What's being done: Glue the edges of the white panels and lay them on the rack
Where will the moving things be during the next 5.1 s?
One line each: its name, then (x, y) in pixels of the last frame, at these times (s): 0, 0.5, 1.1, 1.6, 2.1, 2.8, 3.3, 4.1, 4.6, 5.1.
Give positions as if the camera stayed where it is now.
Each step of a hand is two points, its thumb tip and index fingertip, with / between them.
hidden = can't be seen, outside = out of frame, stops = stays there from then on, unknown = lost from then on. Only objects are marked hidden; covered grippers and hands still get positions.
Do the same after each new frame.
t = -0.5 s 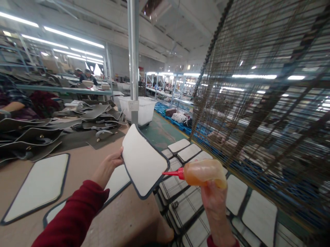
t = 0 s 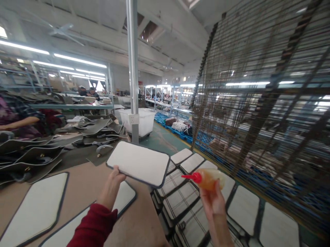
glue bottle with red nozzle: (209, 179) (167, 187) (165, 185) (189, 193) (215, 165) (215, 174) (216, 181) (218, 185) (215, 185) (217, 180)
white panel with dark border: (147, 175) (149, 172) (146, 174) (139, 183) (130, 196) (127, 196) (123, 197) (123, 196) (124, 197) (131, 196)
right hand: (216, 183)/(208, 177) (175, 183)/(168, 180) (174, 181)/(167, 178) (199, 187)/(191, 183) (223, 168)/(222, 155) (227, 178)/(219, 157) (228, 184)/(218, 161) (227, 190)/(222, 166) (223, 190)/(225, 172) (223, 184)/(227, 171)

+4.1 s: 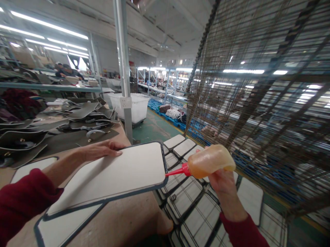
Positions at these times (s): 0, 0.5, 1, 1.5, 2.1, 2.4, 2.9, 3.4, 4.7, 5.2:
glue bottle with red nozzle: (209, 162) (206, 163) (208, 158) (204, 155) (202, 157) (200, 158) (198, 159) (196, 160) (193, 164) (190, 169)
white panel with dark border: (118, 175) (119, 176) (126, 175) (129, 174) (131, 176) (133, 177) (135, 178) (137, 179) (139, 168) (138, 162)
left hand: (124, 154)/(132, 156) (125, 156)/(134, 155) (129, 156)/(136, 154) (129, 158)/(136, 155) (131, 158)/(135, 156) (132, 157)/(136, 155) (135, 156)/(138, 155) (137, 153)/(136, 152) (138, 146)/(135, 145) (136, 144)/(134, 142)
right hand: (217, 165)/(214, 146) (213, 166)/(215, 152) (213, 161)/(217, 151) (209, 158)/(213, 149) (207, 159)/(211, 150) (206, 160)/(209, 150) (204, 161)/(206, 149) (201, 163)/(204, 149) (201, 169)/(200, 152) (199, 174)/(198, 154)

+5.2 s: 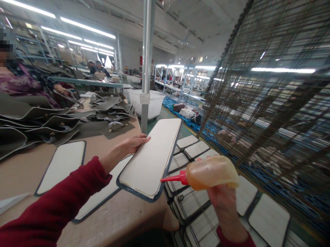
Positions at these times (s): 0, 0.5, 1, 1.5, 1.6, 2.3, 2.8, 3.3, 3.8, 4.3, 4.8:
glue bottle with red nozzle: (209, 173) (206, 178) (228, 150) (213, 144) (210, 148) (206, 146) (190, 182) (191, 180) (199, 147) (195, 157) (190, 160)
white panel with dark border: (153, 156) (151, 152) (150, 157) (150, 163) (149, 164) (149, 163) (146, 157) (146, 158) (155, 167) (155, 167) (155, 163)
left hand: (153, 139)/(151, 137) (150, 139)/(148, 135) (150, 139)/(145, 137) (150, 143)/(146, 140) (149, 142)/(145, 140) (149, 142)/(144, 139) (145, 140)/(140, 139) (144, 142)/(141, 140) (154, 142)/(153, 142) (155, 151)/(158, 140) (156, 150)/(161, 140)
right hand: (220, 180)/(219, 159) (215, 184)/(214, 161) (238, 152)/(235, 144) (219, 146)/(224, 141) (215, 151)/(220, 144) (212, 148)/(217, 141) (200, 181)/(201, 163) (201, 178)/(201, 161) (205, 146)/(210, 141) (204, 152)/(212, 145) (193, 162)/(202, 150)

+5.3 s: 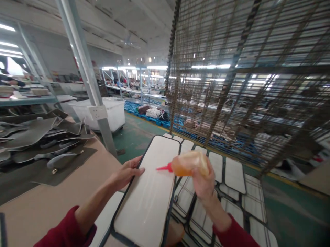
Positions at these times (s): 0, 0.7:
glue bottle with red nozzle: (188, 164) (238, 208)
white panel with dark border: (150, 188) (192, 195)
left hand: (148, 172)/(152, 158) (191, 178)/(187, 163)
right hand: (190, 171)/(197, 157) (251, 206)/(247, 184)

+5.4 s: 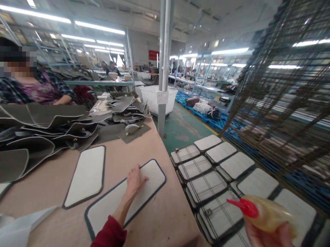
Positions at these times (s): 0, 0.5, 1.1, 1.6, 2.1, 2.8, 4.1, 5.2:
glue bottle with red nozzle: (267, 216) (310, 184) outside outside outside outside outside outside
white panel with dark border: (126, 195) (156, 194) (201, 240) outside outside (165, 244) (155, 235) (139, 225)
left hand: (146, 175)/(141, 169) (180, 175)/(179, 177) (238, 217)/(239, 220) (229, 230)/(230, 231) (230, 233)/(221, 224) (206, 196)/(192, 194) (190, 181)/(180, 181) (167, 172)/(162, 172)
right hand: (282, 216)/(264, 205) outside/(308, 162) unknown

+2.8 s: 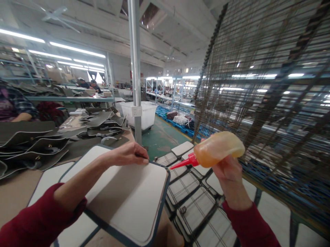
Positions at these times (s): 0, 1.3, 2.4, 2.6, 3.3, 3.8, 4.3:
glue bottle with red nozzle: (216, 150) (202, 159) (202, 168) (203, 168) (196, 158) (185, 156) (182, 159)
white panel with dark border: (121, 194) (116, 196) (105, 198) (109, 199) (124, 200) (118, 208) (118, 214)
left hand: (150, 164)/(144, 168) (143, 160)/(139, 164) (130, 159)/(127, 162) (129, 157)/(126, 160) (130, 160)/(124, 162) (126, 162)/(120, 164) (125, 162)/(120, 165)
right hand: (225, 151)/(219, 133) (211, 160)/(203, 142) (211, 171)/(207, 152) (212, 173)/(210, 154) (202, 161)/(204, 145) (190, 157)/(191, 146) (186, 159)/(187, 146)

